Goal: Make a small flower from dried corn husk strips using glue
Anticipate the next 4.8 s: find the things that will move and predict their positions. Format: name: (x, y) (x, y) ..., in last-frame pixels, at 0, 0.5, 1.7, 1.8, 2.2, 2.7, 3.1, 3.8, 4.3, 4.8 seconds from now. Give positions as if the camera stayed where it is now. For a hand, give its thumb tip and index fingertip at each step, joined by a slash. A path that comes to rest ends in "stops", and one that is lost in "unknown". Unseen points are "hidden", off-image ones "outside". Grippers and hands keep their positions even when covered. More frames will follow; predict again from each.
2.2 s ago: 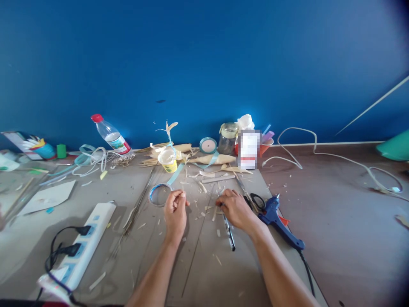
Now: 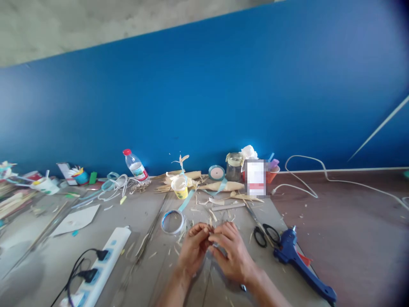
small corn husk flower piece: (210, 229) (218, 231) (221, 228) (220, 228) (222, 228) (222, 227) (221, 227) (220, 226) (220, 226) (216, 224)
left hand: (209, 229)/(209, 233) (220, 237)/(221, 242) (219, 237)/(221, 240) (219, 236)/(220, 239) (219, 235)/(220, 238) (219, 234)/(219, 238) (219, 234)/(219, 238) (219, 233)/(218, 238) (219, 234)/(218, 237) (216, 232)/(215, 236)
right hand: (214, 244)/(210, 246) (220, 230)/(219, 233) (223, 225)/(221, 225) (221, 227)/(219, 228) (225, 221)/(225, 227) (225, 221)/(225, 224) (225, 223)/(222, 223) (222, 224)/(221, 225) (221, 224)/(220, 226) (220, 230)/(218, 228)

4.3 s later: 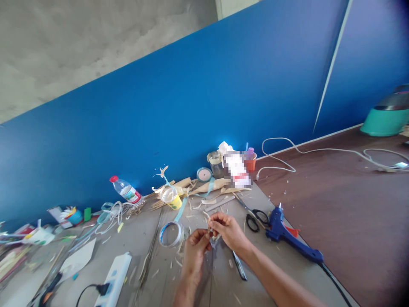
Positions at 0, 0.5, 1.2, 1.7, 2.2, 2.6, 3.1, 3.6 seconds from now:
left hand: (210, 233)/(211, 236) (207, 231)/(209, 236) (208, 233)/(213, 235) (210, 233)/(213, 238) (203, 231)/(206, 235) (203, 231)/(205, 236) (200, 229)/(202, 233) (200, 229)/(203, 233)
right hand: (209, 222)/(209, 224) (210, 228)/(208, 227) (209, 227)/(211, 233) (209, 229)/(212, 235) (213, 217)/(212, 216) (230, 214)/(227, 213) (249, 211)/(250, 207) (258, 207)/(256, 209)

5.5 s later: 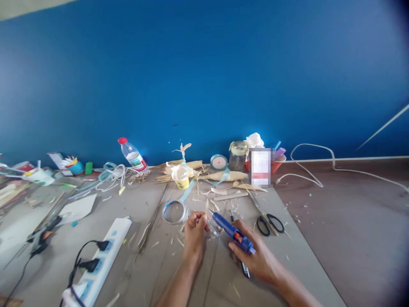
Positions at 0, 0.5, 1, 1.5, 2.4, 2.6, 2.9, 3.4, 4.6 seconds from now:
right hand: (233, 243)/(229, 235) (231, 244)/(231, 244) (231, 245)/(231, 244) unknown

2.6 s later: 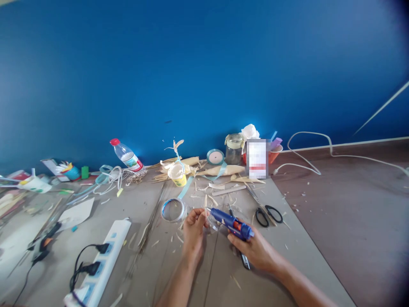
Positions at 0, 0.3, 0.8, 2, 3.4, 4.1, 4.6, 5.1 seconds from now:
blue hot glue gun: (232, 224) (233, 224) (233, 225) hidden (253, 209) (279, 226) stops
small corn husk flower piece: (206, 204) (206, 204) (205, 204) (204, 206) (205, 205) (215, 212) (228, 208) (241, 203)
left hand: (206, 211)/(207, 215) (206, 212)/(207, 215) (206, 212)/(206, 215) (206, 214)/(205, 216) (206, 211)/(207, 216) (214, 217)/(214, 219) (214, 219)/(218, 219) (218, 223)/(219, 225)

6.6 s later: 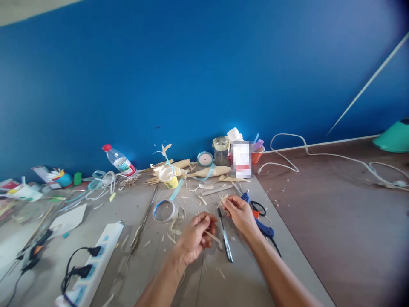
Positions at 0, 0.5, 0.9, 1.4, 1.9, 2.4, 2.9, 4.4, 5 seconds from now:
small corn husk flower piece: (224, 200) (223, 202) (220, 202) (220, 203) (218, 204) (214, 204) stops
thin corn husk strip: (213, 238) (216, 219) (215, 216) (217, 212) (216, 210) (213, 210) stops
left hand: (213, 220)/(214, 223) (218, 219)/(219, 222) (218, 216)/(218, 220) (217, 216)/(219, 214) (216, 217)/(218, 215) (213, 215)/(215, 214) (212, 215)/(214, 214) (210, 212)/(212, 215) (212, 213)/(211, 221)
right hand: (223, 199)/(224, 207) (222, 201)/(224, 209) (220, 202)/(224, 211) (220, 203)/(221, 211) (219, 203)/(220, 212) (217, 208)/(214, 211) (212, 209)/(211, 210) (211, 209)/(210, 208) (210, 209)/(213, 216)

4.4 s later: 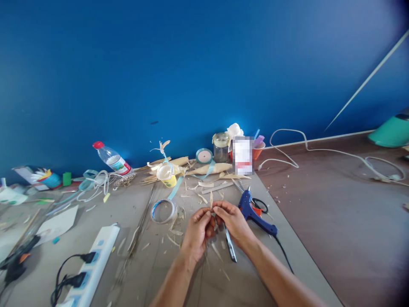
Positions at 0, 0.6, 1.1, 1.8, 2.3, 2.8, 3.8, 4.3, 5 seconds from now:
small corn husk flower piece: (212, 202) (214, 202) (209, 201) (201, 198) (204, 199) (207, 205) stops
thin corn husk strip: (211, 209) (213, 209) (208, 206) (204, 201) (201, 199) (202, 203) stops
left hand: (212, 211)/(215, 214) (215, 213)/(214, 221) (210, 210)/(210, 216) (203, 207)/(203, 203) (203, 209)/(205, 205) (207, 213)/(208, 211) stops
right hand: (213, 208)/(212, 207) (213, 208)/(216, 215) (213, 210)/(208, 208) (220, 204)/(218, 207) (217, 197)/(215, 203) (209, 197)/(212, 204) (211, 191)/(212, 202) (206, 202)/(211, 207) (214, 191)/(218, 195)

